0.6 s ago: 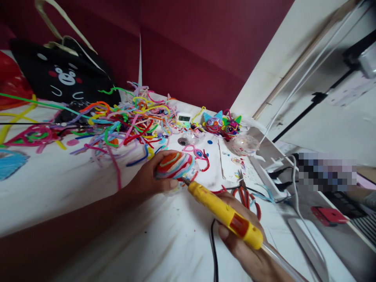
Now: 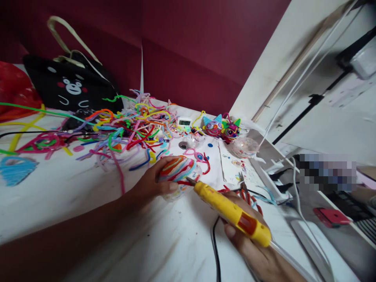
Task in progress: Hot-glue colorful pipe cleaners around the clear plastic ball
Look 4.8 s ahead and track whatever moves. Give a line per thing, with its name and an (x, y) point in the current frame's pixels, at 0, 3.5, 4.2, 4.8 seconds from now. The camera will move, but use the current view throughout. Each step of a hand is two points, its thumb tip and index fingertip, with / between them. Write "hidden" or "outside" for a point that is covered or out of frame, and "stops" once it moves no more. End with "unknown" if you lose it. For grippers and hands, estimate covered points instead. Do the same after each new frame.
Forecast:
yellow hot glue gun: (230, 211) (230, 221) (228, 222) (235, 211)
red pipe cleaner: (187, 183) (197, 201) (197, 205) (200, 194)
right hand: (224, 225)/(216, 208) (219, 230)/(209, 208) (221, 234)/(212, 212) (226, 222)/(216, 203)

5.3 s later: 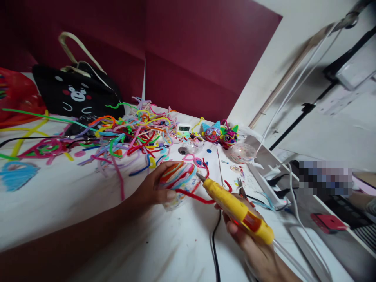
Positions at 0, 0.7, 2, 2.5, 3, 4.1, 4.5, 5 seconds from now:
yellow hot glue gun: (236, 209) (231, 226) (237, 202) (184, 232) (188, 232) stops
clear plastic ball with colorful stripes: (179, 182) (177, 181) (166, 163) (161, 162) (170, 169) (177, 181) (179, 184) (177, 191)
red pipe cleaner: (203, 201) (194, 202) (189, 174) (189, 174) (190, 179) (193, 183) (193, 189) (193, 196)
left hand: (178, 194)/(181, 164) (179, 193)/(180, 165) (169, 169)/(166, 151) (168, 168)/(164, 149) (176, 179)/(172, 157) (179, 196)/(181, 166) (174, 203)/(182, 170) (165, 208)/(184, 173)
right hand: (227, 224)/(224, 203) (224, 243)/(213, 221) (229, 213)/(221, 197) (196, 250)/(187, 231) (198, 187)/(196, 185) (197, 179)/(200, 183) (198, 186)/(202, 186) (202, 196)/(204, 193)

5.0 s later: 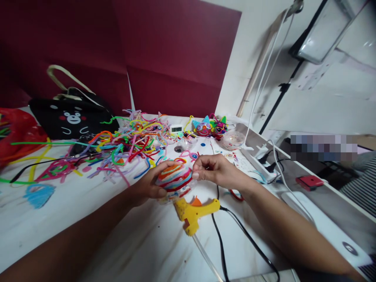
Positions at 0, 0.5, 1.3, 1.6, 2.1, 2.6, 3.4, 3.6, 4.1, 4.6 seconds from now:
clear plastic ball with colorful stripes: (174, 179) (177, 185) (177, 183) (178, 175) (179, 165) (176, 170) (175, 172) (175, 173) (173, 171) (165, 164)
red pipe cleaner: (186, 180) (188, 186) (184, 187) (184, 181) (185, 170) (186, 171) (187, 175) (187, 175) (191, 173) (182, 159)
left hand: (165, 193)/(178, 165) (165, 198)/(181, 168) (164, 195)/(181, 167) (166, 186)/(176, 161) (170, 170)/(172, 157) (182, 180)/(172, 155) (181, 185)/(177, 161) (181, 185)/(177, 161) (178, 182)/(174, 160) (174, 171)/(166, 152)
right hand: (191, 177)/(195, 177) (193, 183)/(198, 177) (193, 182)/(182, 171) (193, 176)/(185, 164) (190, 166)/(191, 154) (184, 175)/(189, 156) (183, 181)/(185, 159) (183, 181)/(185, 160) (187, 178)/(188, 163) (265, 135)/(300, 98)

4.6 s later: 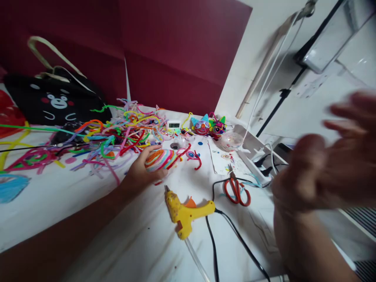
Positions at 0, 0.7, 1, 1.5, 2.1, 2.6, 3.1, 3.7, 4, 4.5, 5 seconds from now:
yellow hot glue gun: (184, 215) (179, 215) (182, 216) (208, 174) (204, 176) (201, 179) (200, 184) (199, 185) (200, 182) (203, 177) (200, 185)
clear plastic ball with colorful stripes: (160, 161) (156, 159) (155, 158) (163, 164) (165, 171) (165, 172) stops
red pipe cleaner: (179, 157) (173, 150) (170, 148) (173, 150) (178, 154) stops
left hand: (169, 169)/(161, 148) (165, 164)/(156, 147) (161, 161)/(153, 146) (163, 164)/(159, 151) (168, 169)/(165, 155) stops
right hand: (275, 138)/(328, 98) (194, 227)/(181, 209) (200, 223)/(186, 212) (206, 190)/(201, 182) (207, 193)/(195, 189) (205, 197)/(193, 194) (203, 202)/(192, 197) (203, 204)/(191, 199) (203, 199)/(195, 197) (205, 193)/(197, 188) (203, 202)/(192, 199)

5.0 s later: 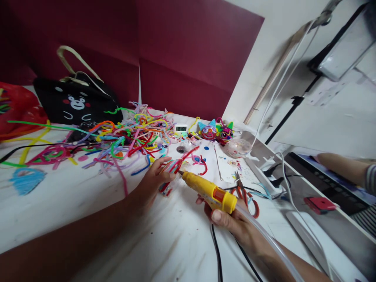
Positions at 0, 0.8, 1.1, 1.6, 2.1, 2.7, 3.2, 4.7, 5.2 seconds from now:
yellow hot glue gun: (209, 193) (213, 186) (209, 193) (214, 182) (214, 186) (217, 182) (210, 192) (214, 186) (214, 188)
right hand: (211, 211)/(199, 206) (214, 203)/(202, 201) (212, 213)/(201, 209) (214, 199)/(206, 196) (213, 206)/(202, 200) (221, 199)/(206, 195) (216, 213)/(201, 210) (218, 205)/(205, 202) (219, 207)/(204, 204)

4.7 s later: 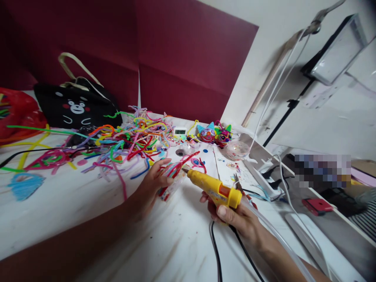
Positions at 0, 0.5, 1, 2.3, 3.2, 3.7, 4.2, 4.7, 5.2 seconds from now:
yellow hot glue gun: (213, 189) (213, 191) (211, 194) (216, 187) (214, 189) (215, 185) (215, 188) (206, 190) (191, 210)
clear plastic ball with colorful stripes: (172, 179) (171, 179) (171, 179) (172, 180) (172, 180) (172, 180) (171, 180) (165, 168) (167, 169)
left hand: (174, 179)/(172, 160) (173, 179)/(171, 160) (174, 179)/(172, 160) (173, 180)/(172, 160) (173, 179)/(171, 160) (174, 180)/(173, 160) (173, 180)/(171, 160) (171, 173)/(163, 149) (175, 181)/(165, 150)
right hand: (217, 208)/(204, 205) (218, 210)/(203, 207) (215, 214)/(201, 207) (218, 206)/(205, 198) (218, 209)/(203, 204) (217, 203)/(205, 198) (218, 208)/(204, 203) (207, 204)/(203, 196) (196, 222)/(191, 204)

